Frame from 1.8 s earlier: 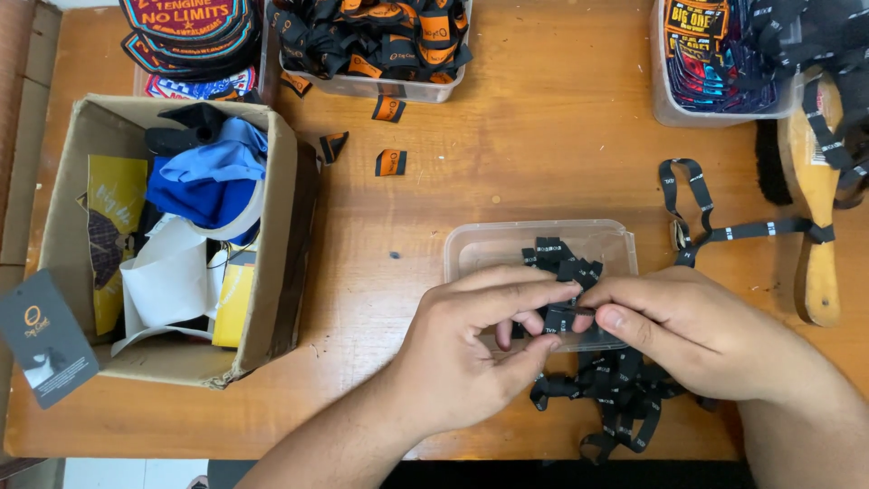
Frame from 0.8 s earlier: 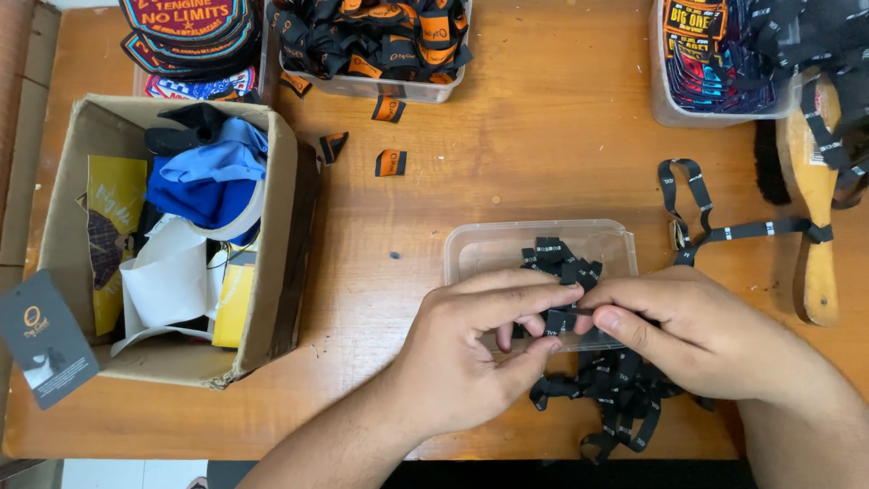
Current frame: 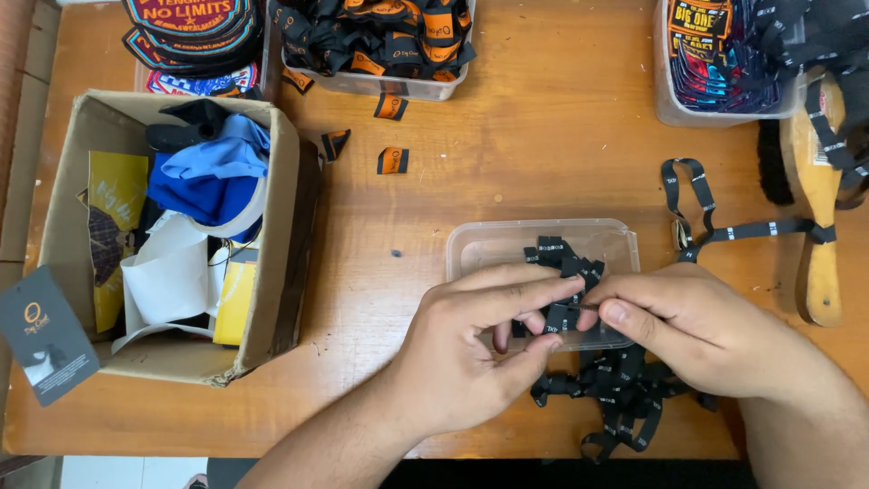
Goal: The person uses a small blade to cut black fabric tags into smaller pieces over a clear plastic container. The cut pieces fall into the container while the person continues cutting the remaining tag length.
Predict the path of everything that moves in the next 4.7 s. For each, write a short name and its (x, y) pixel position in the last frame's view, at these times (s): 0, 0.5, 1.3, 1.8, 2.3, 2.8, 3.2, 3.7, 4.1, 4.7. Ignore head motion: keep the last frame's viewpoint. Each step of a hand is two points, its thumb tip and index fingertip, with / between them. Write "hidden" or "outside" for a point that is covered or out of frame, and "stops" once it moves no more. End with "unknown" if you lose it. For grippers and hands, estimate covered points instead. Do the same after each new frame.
small metal thread snips: (588, 307) (588, 307) (588, 305) (587, 306) (585, 308) (603, 309) (613, 315) (640, 284) (606, 299) (593, 309)
left hand: (552, 334)/(578, 285) (551, 336)/(580, 283) (551, 335)/(576, 280) (555, 335)/(578, 280) (555, 335)/(578, 277) (552, 340)/(575, 258) (561, 336)/(569, 248) (568, 347)/(598, 317) (553, 331)/(574, 286) (559, 340)/(584, 288)
right hand: (607, 310)/(581, 328) (605, 310)/(580, 328) (609, 308)/(581, 321) (603, 311)/(581, 324) (604, 315)/(584, 328) (621, 311)/(573, 306) (573, 332)/(572, 316) (593, 293)/(593, 283) (622, 306)/(587, 310) (611, 312)/(583, 328)

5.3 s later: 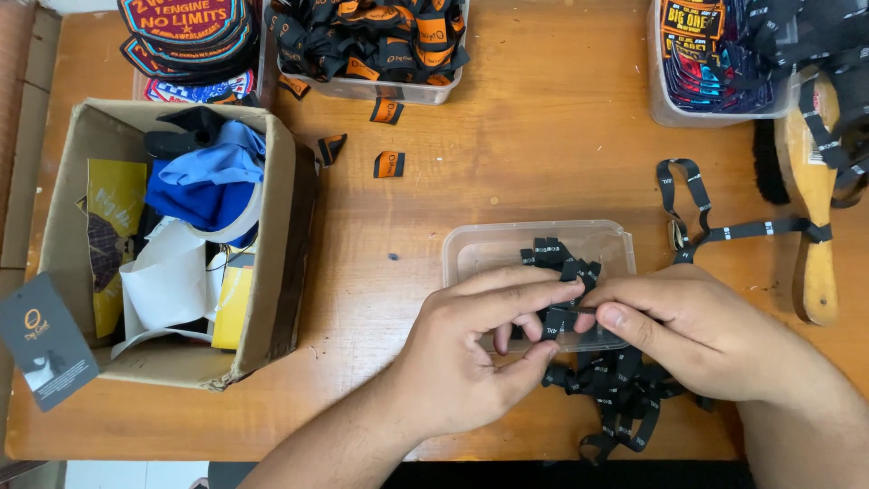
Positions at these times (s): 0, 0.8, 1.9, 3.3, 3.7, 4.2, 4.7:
left hand: (554, 343)/(576, 289) (552, 345)/(578, 284) (555, 340)/(565, 251) (555, 337)/(572, 289) stops
right hand: (604, 313)/(575, 328) (602, 314)/(582, 333) (563, 334)/(554, 306) (601, 313)/(568, 318) (599, 314)/(567, 319) (598, 316)/(567, 326) (595, 314)/(568, 327)

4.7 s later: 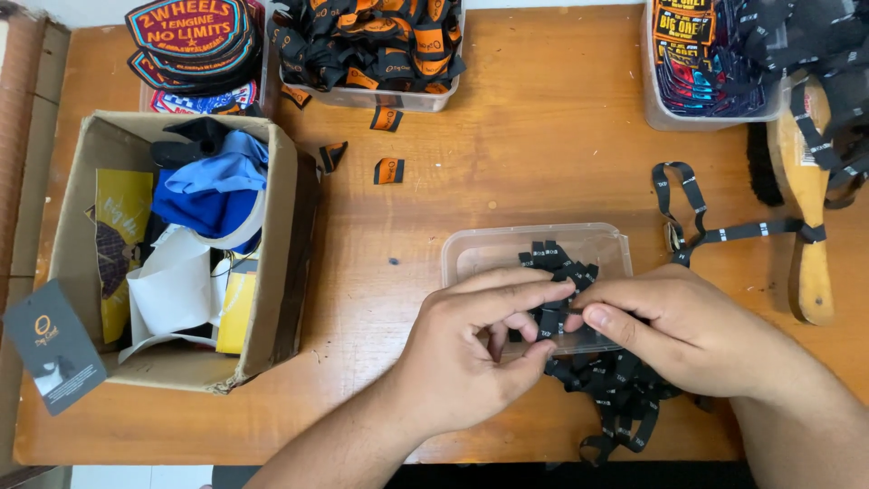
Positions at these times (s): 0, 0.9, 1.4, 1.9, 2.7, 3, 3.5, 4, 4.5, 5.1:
small metal thread snips: (576, 311) (609, 310) (618, 310) (608, 317) (714, 211) (669, 253) (632, 313) (629, 290) (584, 318) (575, 319)
long black fabric tag strip: (550, 325) (551, 330) (552, 331) (557, 333) (606, 337) (559, 334) (574, 338) (565, 335) (546, 323) (546, 326)
left hand: (554, 343)/(569, 287) (550, 358)/(550, 237) (555, 361)/(545, 236) (558, 348)/(548, 241) outside/(644, 391) outside (575, 356)/(562, 318) (570, 357)/(592, 319) (546, 341)/(563, 294) (549, 341)/(565, 288)
right hand: (592, 315)/(566, 329) (608, 318)/(558, 298) (612, 326)/(561, 296) (565, 333)/(562, 324) (666, 208)/(668, 204) (622, 260)/(623, 256) (588, 330)/(586, 324) (589, 301)/(581, 291) (605, 324)/(580, 326) (596, 322)/(567, 332)

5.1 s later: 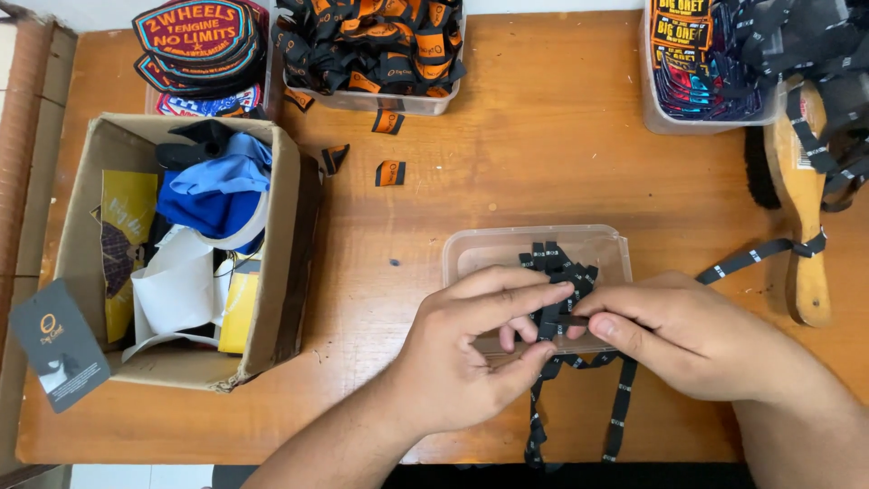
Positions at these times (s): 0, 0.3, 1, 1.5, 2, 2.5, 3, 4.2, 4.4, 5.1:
small metal thread snips: (577, 321) (577, 320) (576, 319) (576, 316) (575, 316) (574, 317) (571, 318) (616, 293) (620, 284) (582, 306)
left hand: (551, 342)/(567, 290) (551, 343)/(568, 291) (552, 343)/(567, 288) (551, 343)/(567, 288) (551, 346)/(568, 285) (552, 346)/(569, 288) (551, 350)/(571, 287) (561, 353)/(551, 249) (561, 349)/(579, 316) (545, 336)/(564, 292)
right hand: (598, 324)/(569, 334) (597, 321)/(571, 335) (597, 320)/(573, 335) (591, 322)/(570, 335) (593, 318)/(570, 334) (592, 318)/(572, 336) (589, 320)/(568, 338) (572, 307)/(573, 300) (577, 293)/(580, 289) (604, 306)/(572, 322)

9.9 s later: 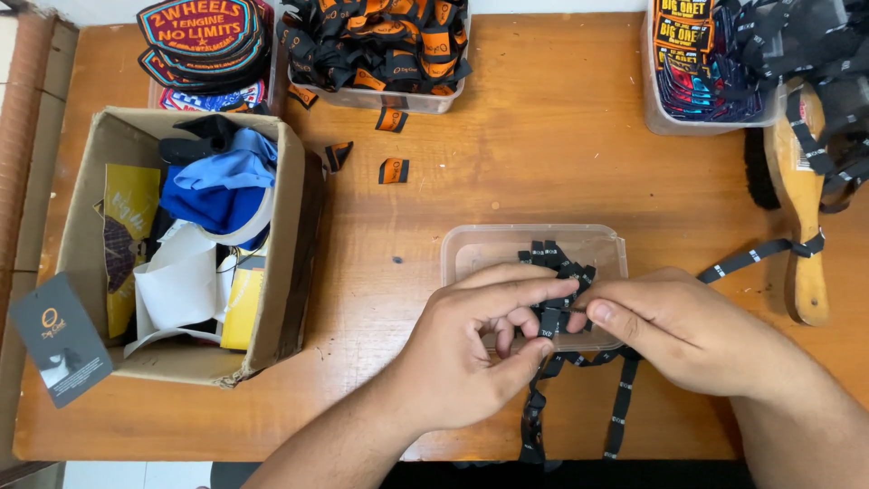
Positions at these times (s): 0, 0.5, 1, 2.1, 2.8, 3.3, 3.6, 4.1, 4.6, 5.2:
small metal thread snips: (578, 308) (576, 311) (583, 311) (621, 304) (640, 270) (631, 294) (594, 307) stops
long black fabric tag strip: (551, 323) (550, 326) (540, 340) (560, 326) (575, 327) (551, 319) (553, 326) stops
left hand: (550, 343)/(575, 286) (548, 347)/(574, 285) (544, 351)/(548, 232) (560, 342)/(550, 253) (569, 358)/(576, 290) (551, 347)/(571, 292) (552, 353)/(575, 289) stops
right hand: (597, 309)/(573, 328) (595, 314)/(594, 340) (606, 312)/(567, 313) (578, 330)/(563, 298) (583, 290)/(593, 288) (660, 283)/(614, 315) (617, 310)/(589, 316) (609, 313)/(575, 319) stops

